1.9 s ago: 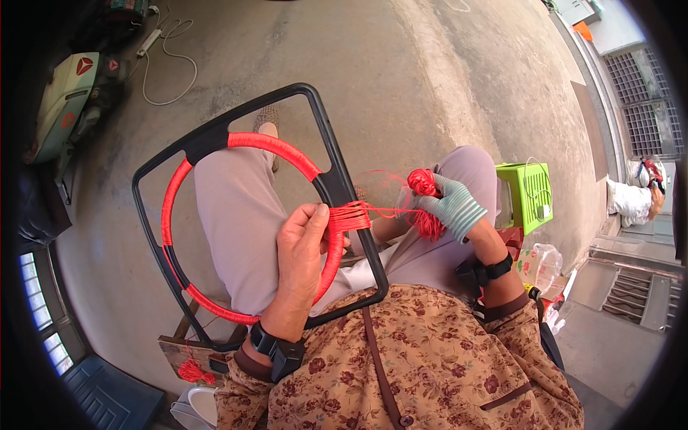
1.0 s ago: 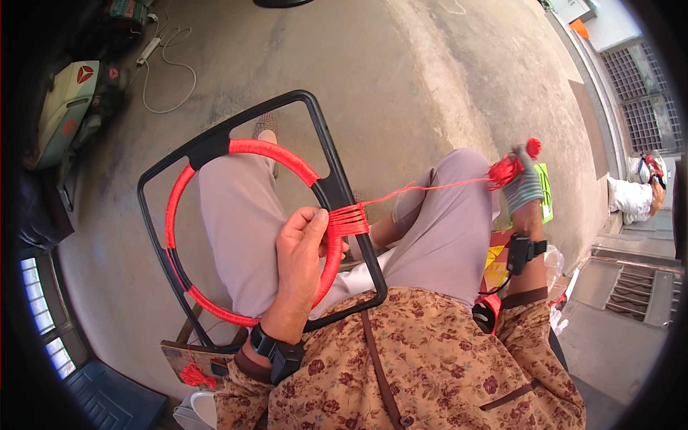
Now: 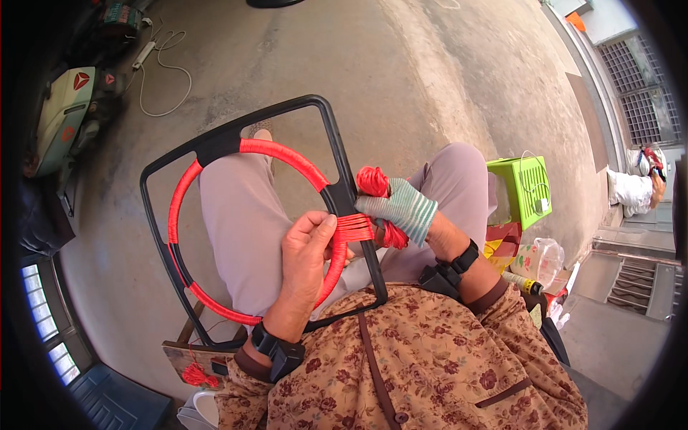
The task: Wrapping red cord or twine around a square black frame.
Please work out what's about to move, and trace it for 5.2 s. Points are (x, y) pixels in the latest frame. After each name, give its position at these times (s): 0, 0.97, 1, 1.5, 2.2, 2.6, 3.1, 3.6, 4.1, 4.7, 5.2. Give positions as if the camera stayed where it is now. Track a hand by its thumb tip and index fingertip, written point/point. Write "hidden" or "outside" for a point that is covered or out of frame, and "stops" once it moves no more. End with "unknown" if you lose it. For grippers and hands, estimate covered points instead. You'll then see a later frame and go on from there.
bundle of red cord: (381, 204) (417, 164) (413, 156) (293, 198) (430, 174) (460, 199) (402, 227) (432, 238) (358, 243) (311, 210) (458, 162)
left hand: (329, 218)/(335, 221) (322, 215)/(330, 213) (320, 213)/(328, 208) (319, 215)/(320, 203) (329, 215)/(329, 199) (331, 217)/(331, 203) (332, 218)/(333, 213) (327, 214)/(331, 217) (326, 215)/(331, 211) (307, 225)/(304, 214) (318, 211)/(322, 211)
right hand: (359, 199)/(367, 207) (415, 164)/(423, 150) (410, 166)/(415, 150) (366, 195)/(358, 184) (473, 160)/(456, 153) (496, 135)/(474, 145) (378, 207)/(373, 206) (426, 198)/(408, 193) (350, 242)/(349, 219) (341, 220)/(333, 173) (448, 158)/(450, 157)

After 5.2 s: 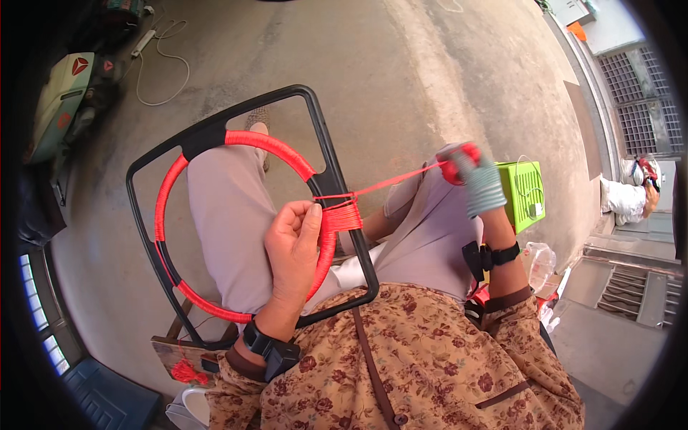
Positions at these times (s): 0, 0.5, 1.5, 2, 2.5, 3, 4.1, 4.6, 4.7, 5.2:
bundle of red cord: (458, 163) (391, 229) (523, 184) (323, 171) (274, 191) (510, 178) (399, 206) (549, 197) (549, 193) (366, 235)
left hand: (316, 208)/(319, 207) (320, 204)/(328, 212) (314, 208)/(322, 213) (286, 203)/(295, 190) (304, 203)/(312, 194) (315, 205)/(318, 192) (319, 208)/(321, 210) (319, 209)/(325, 213) (315, 206)/(322, 210) (323, 217)/(326, 209)
right hand: (448, 159)/(450, 158) (366, 212)/(365, 213) (544, 158)/(537, 161) (345, 201)/(337, 169) (337, 203)/(328, 194) (533, 153)/(514, 143) (382, 188)/(381, 205) (564, 180)/(559, 185) (567, 179)/(560, 181) (344, 220)/(338, 184)

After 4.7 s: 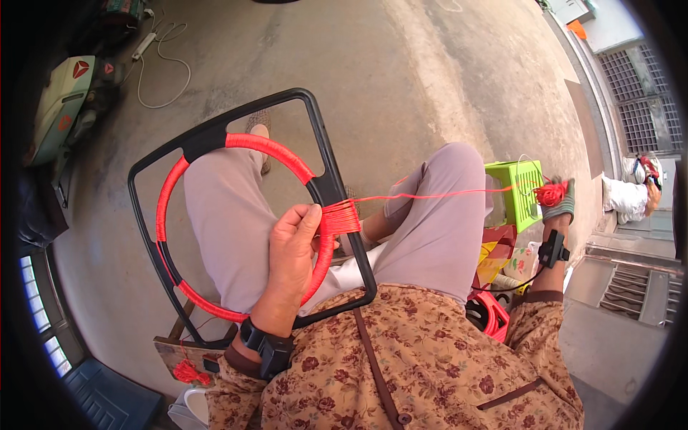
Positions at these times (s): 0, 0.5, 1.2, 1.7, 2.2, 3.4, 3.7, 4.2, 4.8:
bundle of red cord: (552, 193) (366, 235) (394, 177) (475, 172) (411, 197) (284, 189) (286, 187) (503, 161) (384, 199)
left hand: (314, 206)/(322, 210) (323, 217)/(326, 209) (311, 210)/(305, 199) (318, 205)/(324, 209) (318, 206)/(319, 199) (310, 206)/(313, 196) (309, 204)/(316, 194) (316, 201)/(317, 188) (317, 203)/(319, 198)
right hand: (570, 179)/(562, 181) (344, 220)/(338, 184) (407, 173)/(403, 161) (469, 145)/(463, 134) (406, 163)/(406, 184) (354, 175)/(348, 167) (347, 202)/(332, 196) (528, 138)/(510, 132) (362, 198)/(362, 204)

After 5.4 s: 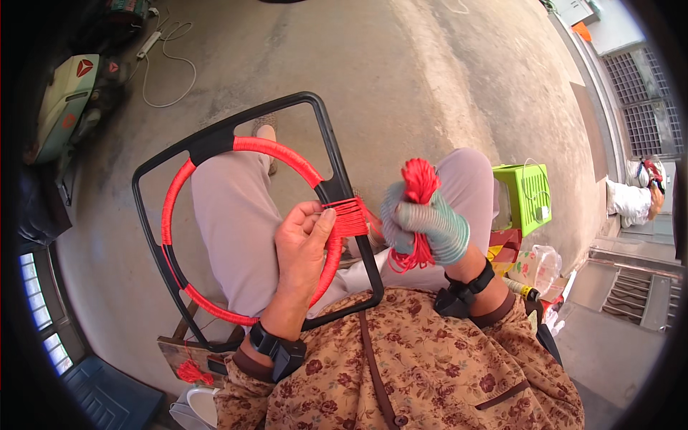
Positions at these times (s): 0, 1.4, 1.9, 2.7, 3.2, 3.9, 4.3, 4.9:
bundle of red cord: (416, 212) (314, 207) (323, 210) (487, 157) (379, 218) (398, 193) (394, 196) (383, 211)
left hand: (329, 209)/(330, 206) (307, 209)/(306, 200) (329, 231)/(323, 222) (317, 208)/(330, 211) (321, 209)/(324, 201) (325, 211)/(326, 204) (320, 210)/(326, 207) (327, 213)/(333, 220)
right hand: (397, 210)/(397, 220) (385, 149)/(376, 135) (332, 223)/(315, 186) (498, 141)/(496, 142) (360, 197)/(350, 197) (416, 148)/(406, 168) (385, 157)/(385, 175) (355, 199)/(364, 207)

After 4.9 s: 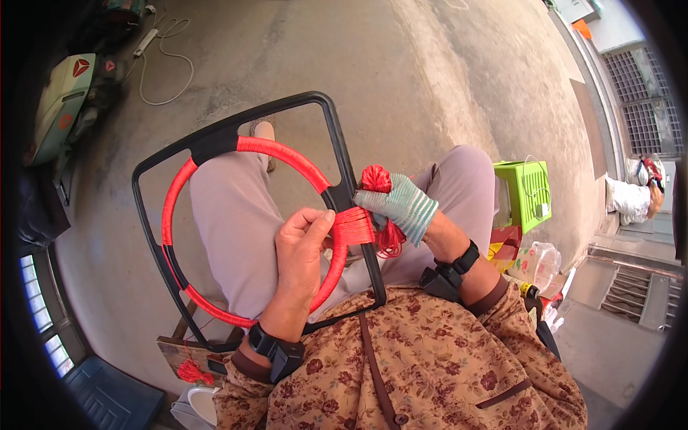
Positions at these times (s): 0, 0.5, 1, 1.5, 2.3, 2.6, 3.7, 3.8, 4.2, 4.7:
square black frame with red-wrapped ring: (256, 227) (259, 228) (272, 223) (269, 225) (258, 224) (261, 212) (338, 207) (336, 207) (315, 201) (309, 198)
bundle of red cord: (383, 210) (404, 197) (417, 214) (395, 228) (397, 213) (393, 216) (454, 180) (413, 198) (365, 182) (360, 188)
left hand: (326, 212)/(332, 218) (354, 224)/(352, 207) (333, 205)/(350, 207) (338, 223)/(345, 231) (309, 212)/(312, 214) (304, 200)/(308, 203) (389, 197)/(398, 200) (380, 194)/(391, 192) (368, 206)/(373, 192) (374, 210)/(378, 194)
right hand: (355, 197)/(363, 205) (399, 154)/(382, 164) (400, 193)/(397, 195) (369, 217)/(374, 225) (391, 173)/(373, 188) (392, 178)/(371, 187) (446, 206)/(450, 185) (425, 220)/(425, 196) (408, 209)/(400, 206) (480, 171)/(470, 171)

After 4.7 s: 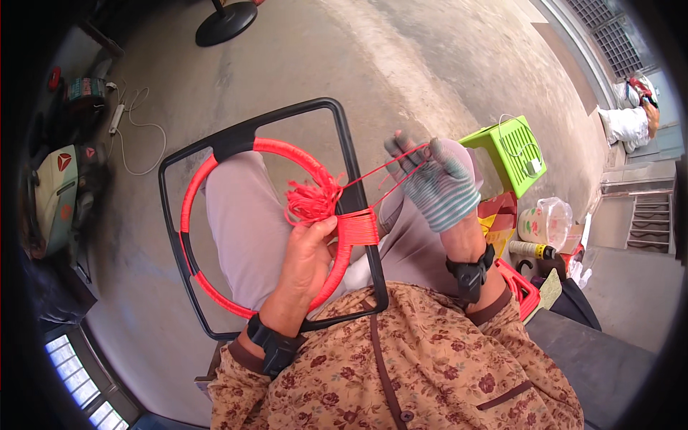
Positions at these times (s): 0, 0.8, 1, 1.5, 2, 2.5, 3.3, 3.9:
square black frame with red-wrapped ring: (270, 224) (262, 228) (263, 228) (261, 228) (262, 230) (265, 226) (278, 173) (343, 157)
bundle of red cord: (314, 201) (298, 198) (306, 198) (450, 192) (415, 193) (432, 199) (479, 192) (392, 207)
left hand: (331, 217)/(335, 200) (317, 212)/(320, 198) (315, 209)/(318, 197) (334, 211)/(336, 197) (330, 216)/(329, 213) (336, 214)/(346, 220) (355, 212)/(364, 204) (252, 174)/(315, 159)
right hand: (429, 147)/(417, 150) (357, 205)/(347, 194) (358, 211)/(349, 202) (474, 151)/(456, 140) (386, 188)/(386, 179) (420, 176)/(419, 175) (474, 159)/(464, 158) (366, 196)/(359, 158)

